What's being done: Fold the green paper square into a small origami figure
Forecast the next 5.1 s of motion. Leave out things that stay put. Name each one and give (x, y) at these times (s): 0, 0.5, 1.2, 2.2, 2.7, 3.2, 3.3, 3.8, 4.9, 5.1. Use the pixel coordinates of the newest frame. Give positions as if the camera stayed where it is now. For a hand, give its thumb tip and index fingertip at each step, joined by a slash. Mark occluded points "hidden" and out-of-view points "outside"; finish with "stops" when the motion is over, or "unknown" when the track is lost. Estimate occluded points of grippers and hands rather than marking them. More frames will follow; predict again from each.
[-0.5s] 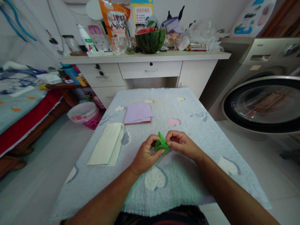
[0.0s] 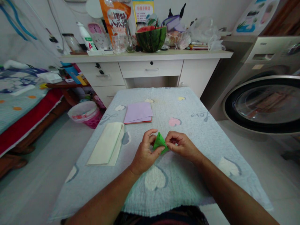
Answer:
left hand: (163, 148)/(157, 133) (163, 146)/(160, 140) (159, 141)/(160, 142) (162, 143)/(162, 142) (162, 145)/(162, 146) (160, 144)/(161, 145) (161, 144)/(161, 144) (157, 144)/(161, 142) (159, 143)/(156, 147) (158, 142)/(155, 146)
right hand: (165, 144)/(168, 146) (164, 143)/(166, 147) (162, 148)/(163, 150) (162, 143)/(165, 148) (162, 144)/(165, 146) (164, 141)/(166, 145) (164, 141)/(167, 144) (166, 145)/(162, 136) (163, 142)/(163, 146) (164, 142)/(163, 146)

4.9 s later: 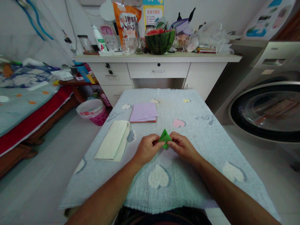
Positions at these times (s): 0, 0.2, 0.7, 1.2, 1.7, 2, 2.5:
green origami paper: (165, 138) (164, 138) (164, 134) (166, 133) (167, 134) (170, 138) (171, 140)
left hand: (164, 142)/(160, 146) (163, 142)/(160, 145) (165, 140)/(164, 137) (164, 140)/(164, 133) (165, 143)/(164, 134) (168, 147)/(167, 139) (169, 149)/(168, 140)
right hand: (167, 142)/(168, 146) (168, 142)/(167, 146) (168, 140)/(171, 137) (169, 137)/(172, 135) (170, 137)/(173, 134) (171, 137)/(173, 133) (175, 139)/(176, 139)

